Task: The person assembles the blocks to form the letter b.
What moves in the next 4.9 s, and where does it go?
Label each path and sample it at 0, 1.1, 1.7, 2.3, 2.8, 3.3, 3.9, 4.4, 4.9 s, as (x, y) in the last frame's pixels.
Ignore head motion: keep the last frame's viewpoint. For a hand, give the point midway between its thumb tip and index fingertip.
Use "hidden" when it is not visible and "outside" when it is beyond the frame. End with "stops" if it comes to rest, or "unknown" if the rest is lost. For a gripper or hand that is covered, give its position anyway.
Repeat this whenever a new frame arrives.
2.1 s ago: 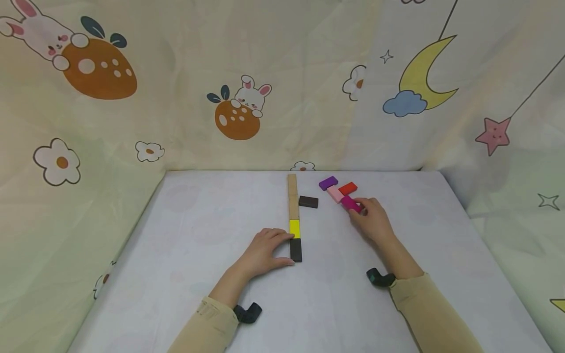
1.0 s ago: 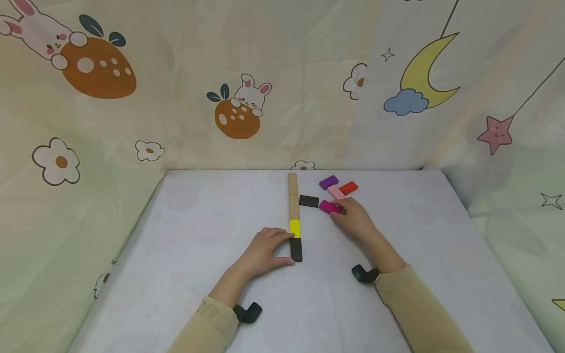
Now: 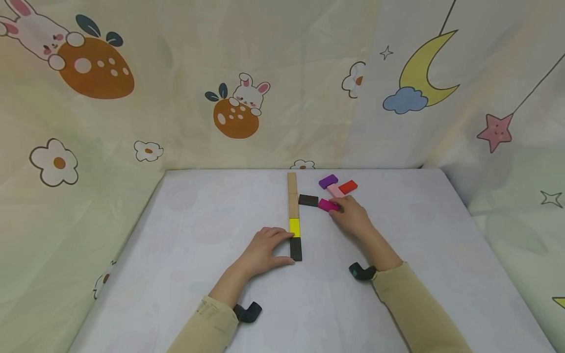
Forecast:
light pink block: (335, 191) (335, 191) (335, 191) (335, 191) (337, 193) (348, 201) stops
right hand: (333, 207) (333, 206) (334, 205) (347, 198) (346, 201) (357, 212) (356, 204) stops

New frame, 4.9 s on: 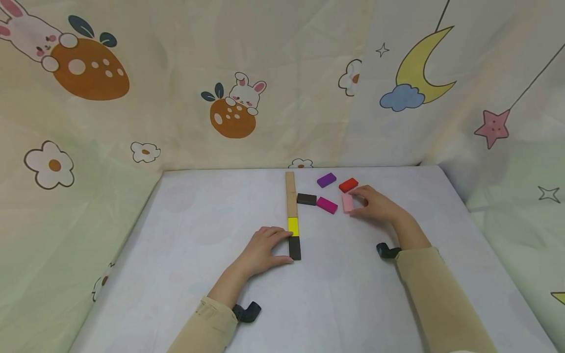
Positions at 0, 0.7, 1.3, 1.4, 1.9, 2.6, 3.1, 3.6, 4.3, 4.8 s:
light pink block: (348, 203) (348, 204) (344, 216) (345, 215) (344, 213) (345, 222) (340, 224) stops
right hand: (352, 204) (353, 205) (348, 217) (350, 215) (348, 213) (349, 221) (344, 225) (343, 224) (343, 224) (351, 207)

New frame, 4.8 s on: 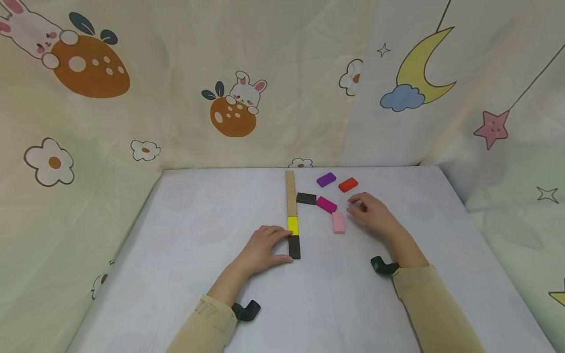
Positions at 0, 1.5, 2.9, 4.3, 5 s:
red block: (348, 184) (349, 183) (358, 206) (352, 227) (338, 243)
right hand: (351, 207) (354, 185) (363, 208) (356, 231) (340, 245)

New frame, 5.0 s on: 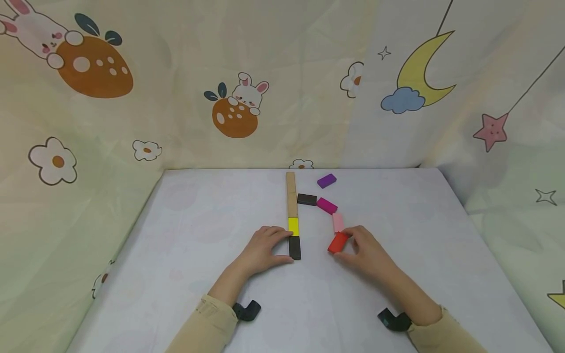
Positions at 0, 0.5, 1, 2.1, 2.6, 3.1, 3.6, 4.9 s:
right hand: (341, 246) (338, 248) (339, 247) (338, 249) (338, 248) (339, 247) (355, 219) (335, 184)

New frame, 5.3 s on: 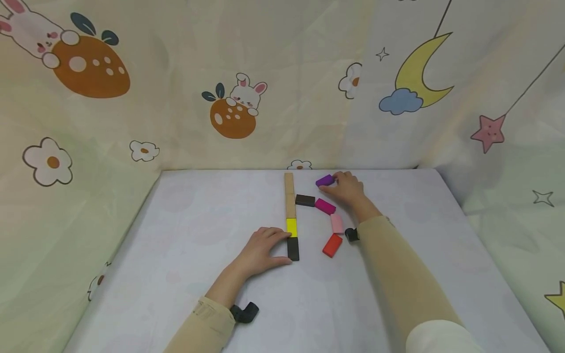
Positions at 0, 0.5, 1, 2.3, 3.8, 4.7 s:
purple block: (325, 181) (328, 181) (342, 187) (355, 208) (359, 221) (359, 222)
right hand: (331, 183) (333, 183) (346, 190) (361, 208) (365, 217) (367, 220)

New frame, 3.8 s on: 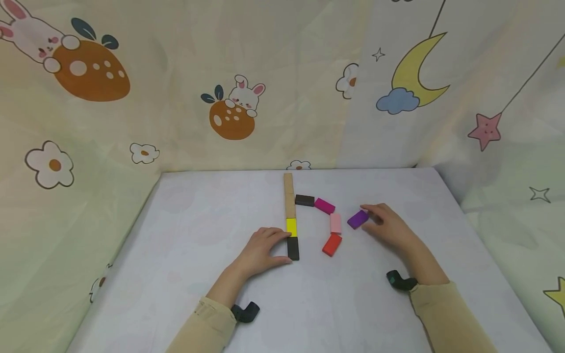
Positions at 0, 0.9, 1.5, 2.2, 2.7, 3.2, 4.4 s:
purple block: (358, 220) (357, 221) (359, 223) (333, 249) (317, 261) (314, 262) (310, 257)
right hand: (364, 216) (366, 219) (367, 223) (342, 251) (324, 264) (322, 265) (314, 271)

